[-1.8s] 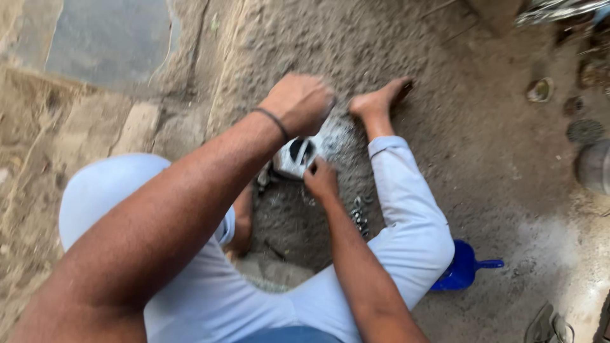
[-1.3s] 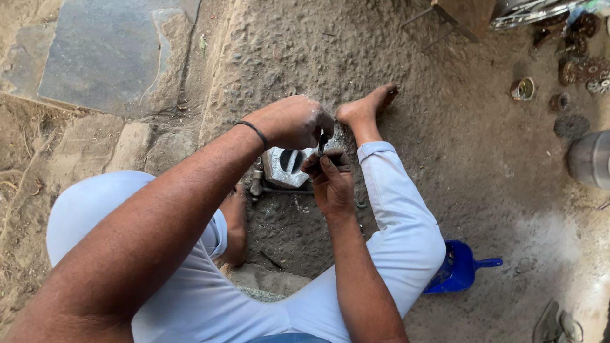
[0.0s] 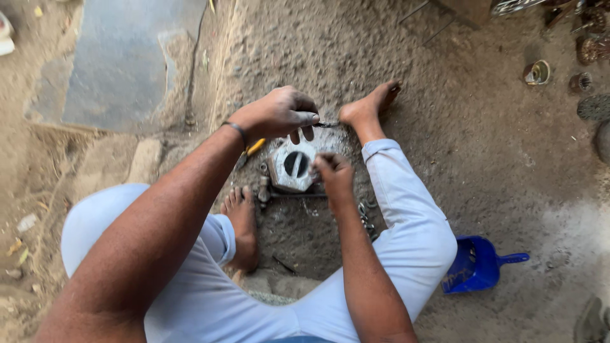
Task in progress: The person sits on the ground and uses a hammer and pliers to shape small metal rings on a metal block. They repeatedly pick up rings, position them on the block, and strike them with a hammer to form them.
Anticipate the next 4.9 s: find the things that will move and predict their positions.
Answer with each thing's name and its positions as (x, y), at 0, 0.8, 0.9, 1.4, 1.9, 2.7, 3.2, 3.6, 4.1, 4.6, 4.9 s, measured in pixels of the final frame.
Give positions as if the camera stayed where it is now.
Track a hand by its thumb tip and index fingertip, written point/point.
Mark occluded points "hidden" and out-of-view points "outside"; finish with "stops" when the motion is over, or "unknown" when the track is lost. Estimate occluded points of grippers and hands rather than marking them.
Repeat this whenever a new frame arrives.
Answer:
ball-peen hammer: (291, 195) (291, 195) (291, 195) (286, 199) (285, 206) (317, 161) (311, 164) (325, 154) (323, 154) (316, 159) (314, 160)
curved metal ring piece: (324, 125) (333, 122) (332, 123) (318, 130) (289, 131) (284, 144) (286, 145) (288, 145) (288, 146) (289, 143) (288, 148)
left hand: (316, 119)/(316, 118) (330, 122)/(340, 117) (329, 126)/(340, 120) (322, 122)/(320, 122) (276, 128)/(284, 127) (278, 143)/(282, 137) (278, 145)/(283, 142) (277, 146)/(283, 144) (278, 148)/(281, 145) (282, 147)/(284, 142) (280, 142)/(281, 138)
right hand: (318, 158)/(317, 156) (299, 201)/(315, 181) (300, 203)/(315, 185) (302, 202)/(305, 197) (285, 214)/(297, 211) (312, 175)/(313, 187) (311, 177)/(310, 191) (320, 171)/(316, 184) (316, 167)/(312, 183) (312, 168)/(310, 186) (311, 171)/(309, 189)

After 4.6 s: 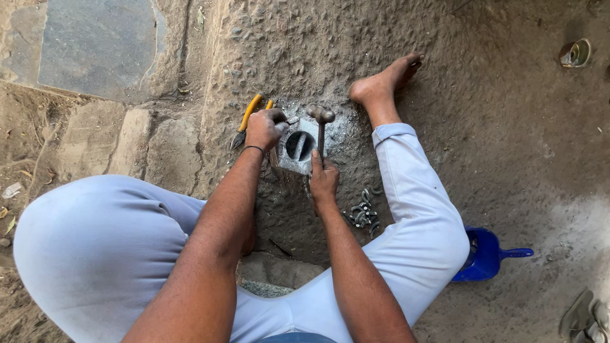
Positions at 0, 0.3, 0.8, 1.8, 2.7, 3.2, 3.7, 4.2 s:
ball-peen hammer: (321, 141) (319, 142) (314, 144) (319, 141) (315, 144) (289, 170) (291, 191) (291, 191)
curved metal ring piece: (293, 121) (290, 127) (290, 129) (286, 127) (287, 129) (277, 119) (301, 143) hidden
left hand: (285, 125)/(287, 119) (283, 119)/(283, 115) (282, 119)/(285, 115) (279, 118)/(282, 113) (277, 119)/(285, 115) (264, 109)/(270, 103) (303, 137)/(302, 133) (289, 108)/(290, 102)
right hand: (316, 151)/(313, 170) (314, 155)/(312, 174) (313, 158)/(311, 177) (313, 156)/(313, 175) (309, 156)/(310, 176) (285, 180)/(293, 184) (303, 158)/(316, 147) (308, 155)/(310, 151)

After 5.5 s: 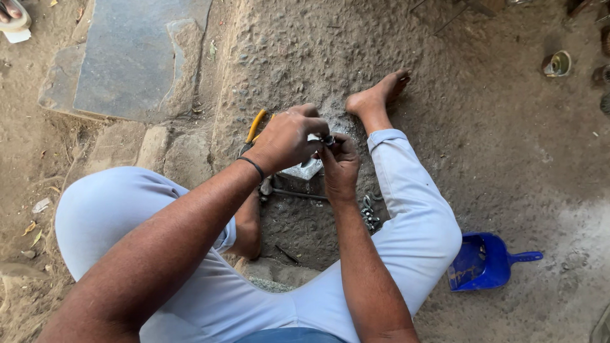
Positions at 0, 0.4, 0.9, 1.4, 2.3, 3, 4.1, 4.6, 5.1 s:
curved metal ring piece: (326, 141) (326, 141) (319, 139) (313, 137) (330, 145) (470, 216) (490, 252) stops
left hand: (321, 143)/(325, 135) (323, 138)/(321, 133) (305, 133)/(305, 118) (309, 137)/(305, 127) (312, 133)/(333, 114) (291, 120)/(292, 110) (271, 137)/(271, 124) (277, 153)/(281, 138) (277, 162)/(280, 147)
right hand: (321, 145)/(327, 136) (321, 146)/(332, 133) (305, 165)/(309, 161) (315, 147)/(321, 142) (324, 147)/(334, 135) (474, 209)/(479, 207) (379, 230)/(384, 231) (381, 211)/(382, 213) (363, 226)/(372, 227)

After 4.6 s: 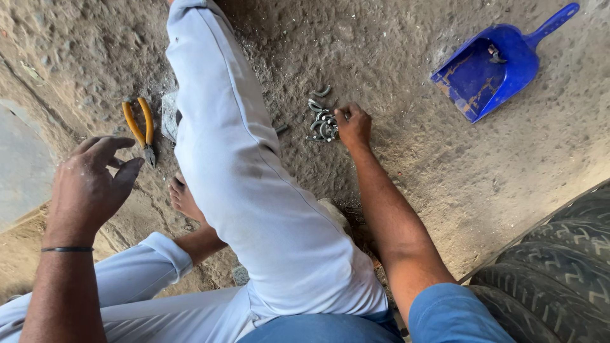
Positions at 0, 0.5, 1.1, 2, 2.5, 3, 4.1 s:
ball-peen hammer: (281, 130) (281, 130) (281, 130) (281, 130) (281, 130) (262, 137) (265, 128)
curved metal ring piece: hidden hidden (337, 143) (170, 137) (126, 109) (131, 116) (142, 129)
left hand: (139, 163)/(130, 143) (151, 171)/(144, 150) (148, 169)/(140, 148) (141, 188)/(115, 149) (117, 113)/(115, 108) (122, 120)/(120, 115) (124, 131)/(124, 124)
right hand: (335, 106)/(338, 108) (328, 134)/(339, 128) (340, 137)/(347, 141) (176, 142)/(194, 135) (203, 130)/(212, 121) (239, 167)/(229, 143) (226, 170)/(227, 149)

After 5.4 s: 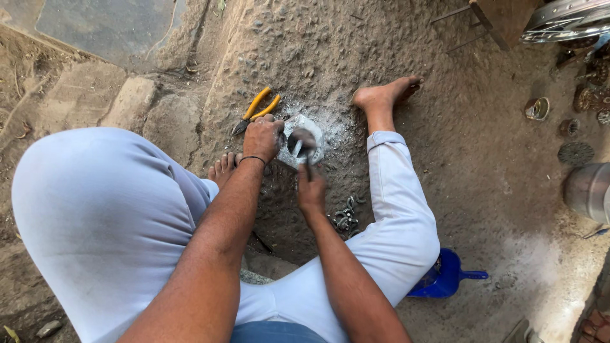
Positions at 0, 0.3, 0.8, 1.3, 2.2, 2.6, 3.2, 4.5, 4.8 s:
ball-peen hammer: (306, 162) (319, 151) (328, 149) (318, 151) (308, 155) (300, 161) (322, 153) (318, 146) (300, 161)
left hand: (276, 130)/(284, 128) (276, 131)/(283, 129) (274, 134)/(282, 129) (275, 133)/(281, 130) (275, 132)/(286, 128) (277, 138)/(276, 130) stops
right hand: (300, 163)/(298, 168) (312, 159)/(306, 171) (316, 157)/(312, 169) (308, 159)/(308, 170) (301, 163)/(302, 173) (295, 169)/(298, 175) (311, 159)/(307, 168) (311, 156)/(307, 166) (295, 167)/(297, 170)

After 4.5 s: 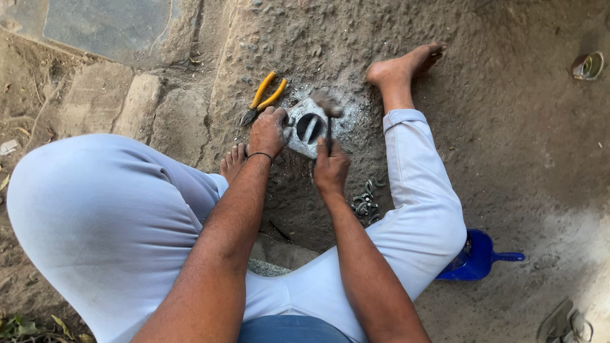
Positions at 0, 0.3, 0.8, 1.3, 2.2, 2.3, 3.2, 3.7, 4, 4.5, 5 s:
ball-peen hammer: (329, 131) (311, 148) (318, 136) (309, 145) (310, 143) (319, 134) (310, 139) (309, 145) (312, 144) (322, 137) (330, 137)
left hand: (290, 130)/(283, 119) (289, 127)/(283, 113) (283, 121)/(283, 117) (283, 124)/(281, 117) (288, 122)/(287, 113) (288, 123)/(287, 115) (287, 122)/(286, 114) (285, 116)/(286, 104) (286, 117)/(289, 109) (285, 121)/(287, 115) (284, 120)/(285, 115)
right hand: (322, 142)/(319, 153) (306, 154)/(309, 157) (311, 144)/(316, 156) (307, 156)/(310, 165) (306, 149)/(311, 161) (314, 142)/(314, 160) (306, 148)/(309, 162) (301, 147)/(308, 155) (302, 144)/(307, 151) (314, 144)/(318, 150) (320, 140)/(319, 150)

